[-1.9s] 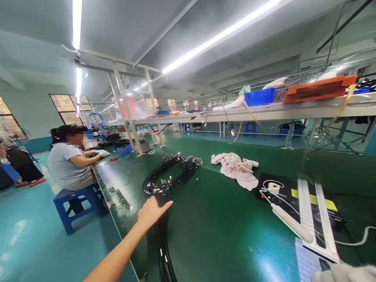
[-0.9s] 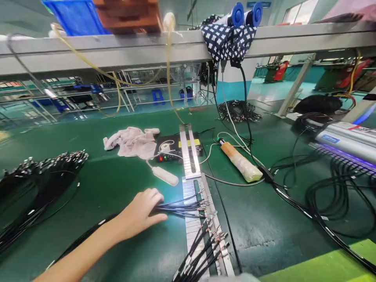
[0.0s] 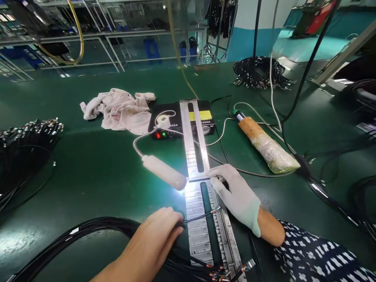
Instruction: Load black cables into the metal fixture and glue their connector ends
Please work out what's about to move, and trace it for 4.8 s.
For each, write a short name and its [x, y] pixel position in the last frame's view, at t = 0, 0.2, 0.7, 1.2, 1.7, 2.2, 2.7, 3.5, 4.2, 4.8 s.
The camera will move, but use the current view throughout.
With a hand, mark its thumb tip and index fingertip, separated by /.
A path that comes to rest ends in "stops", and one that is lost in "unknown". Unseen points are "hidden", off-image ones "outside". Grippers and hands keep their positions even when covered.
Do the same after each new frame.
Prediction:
single black cable: [194, 219] [188, 209] [195, 191] [198, 191] [195, 191] [186, 192] stops
single black cable: hidden hidden hidden hidden hidden [189, 216] [193, 195] [194, 196] [193, 197] [184, 197]
left hand: [179, 228]/[183, 225] [172, 215]/[175, 216] [181, 198]/[190, 195] [181, 195]/[194, 191] [173, 202]/[189, 193] [181, 220]/[184, 222] [175, 200]/[194, 194] [184, 193]/[193, 194] [185, 205]/[199, 197] [178, 261]/[176, 271]
right hand: [215, 180]/[209, 179] [220, 182]/[214, 173] [226, 185]/[218, 176] [225, 185]/[217, 178] [224, 184]/[217, 178] [231, 196]/[223, 187] [230, 196]/[222, 188] [229, 198]/[221, 190] [228, 196]/[221, 191] [229, 202]/[221, 196]

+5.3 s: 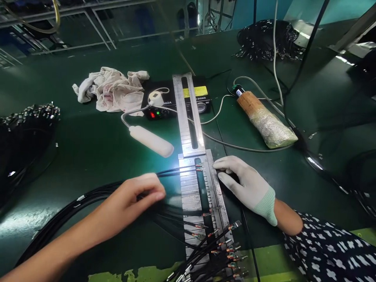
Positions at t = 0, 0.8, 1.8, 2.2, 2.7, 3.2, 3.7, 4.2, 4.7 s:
left hand: [165, 195]/[159, 205] [203, 179]/[203, 181] [167, 184]/[185, 179] [165, 176]/[187, 177] [166, 178]/[187, 173] [171, 189]/[186, 178] [181, 211]/[183, 212] [173, 186]/[180, 185] [172, 188]/[183, 182]

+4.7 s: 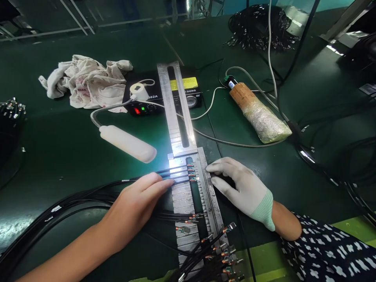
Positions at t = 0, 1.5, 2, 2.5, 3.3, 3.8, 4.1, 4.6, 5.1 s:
left hand: [160, 193]/[173, 185] [158, 196]/[174, 190] [157, 205]/[175, 190] [164, 208]/[173, 206] [161, 210]/[180, 196] [164, 211]/[175, 211] [165, 209]/[183, 205] [167, 208]/[182, 204] [158, 222]/[171, 215]
right hand: [214, 177]/[207, 171] [216, 183]/[208, 175] [224, 190]/[201, 185] [222, 189]/[207, 186] [219, 187]/[208, 186] [221, 198]/[208, 192] stops

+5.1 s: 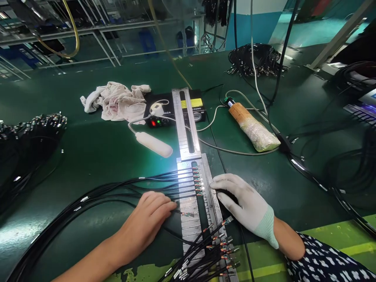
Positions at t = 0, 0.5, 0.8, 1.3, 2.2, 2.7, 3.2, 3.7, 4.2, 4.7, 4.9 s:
single black cable: hidden hidden hidden hidden [182, 242] [167, 219] [142, 215] [111, 210] [116, 214] [126, 205] [129, 202]
left hand: [167, 215]/[178, 208] [178, 209]/[190, 201] [180, 206]/[191, 202] [182, 204]/[192, 204] [170, 234]/[179, 227] [155, 224]/[158, 219] unknown
right hand: [221, 194]/[211, 189] [221, 193]/[210, 188] [221, 193]/[211, 188] [221, 192]/[211, 188] [207, 181]/[199, 176] [216, 231]/[203, 222] [229, 207]/[219, 206] [218, 180]/[210, 179] stops

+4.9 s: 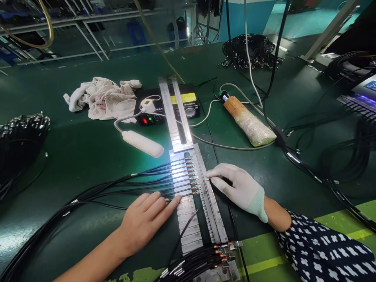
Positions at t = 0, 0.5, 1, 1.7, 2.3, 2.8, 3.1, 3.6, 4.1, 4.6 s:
bundle of black cables: [76, 202] [76, 202] [16, 252] [29, 218] [20, 218] [39, 198] stops
single black cable: [117, 208] [125, 211] [125, 211] [125, 211] [125, 211] [125, 211] hidden hidden hidden hidden
single black cable: hidden hidden hidden hidden hidden [143, 213] [136, 218] [98, 236] [110, 217] [114, 215]
left hand: [164, 211]/[178, 198] [164, 259]/[169, 218] outside/[124, 275] [108, 254]/[114, 239] [36, 273]/outside [130, 230]/[128, 215] [123, 231]/[124, 229] [158, 211]/[167, 205] [160, 208]/[179, 200] [161, 213]/[178, 204]
right hand: [213, 178]/[206, 178] [215, 178]/[206, 179] [213, 180]/[205, 178] [203, 173]/[198, 163] [212, 182]/[205, 175] [210, 178]/[202, 174] stops

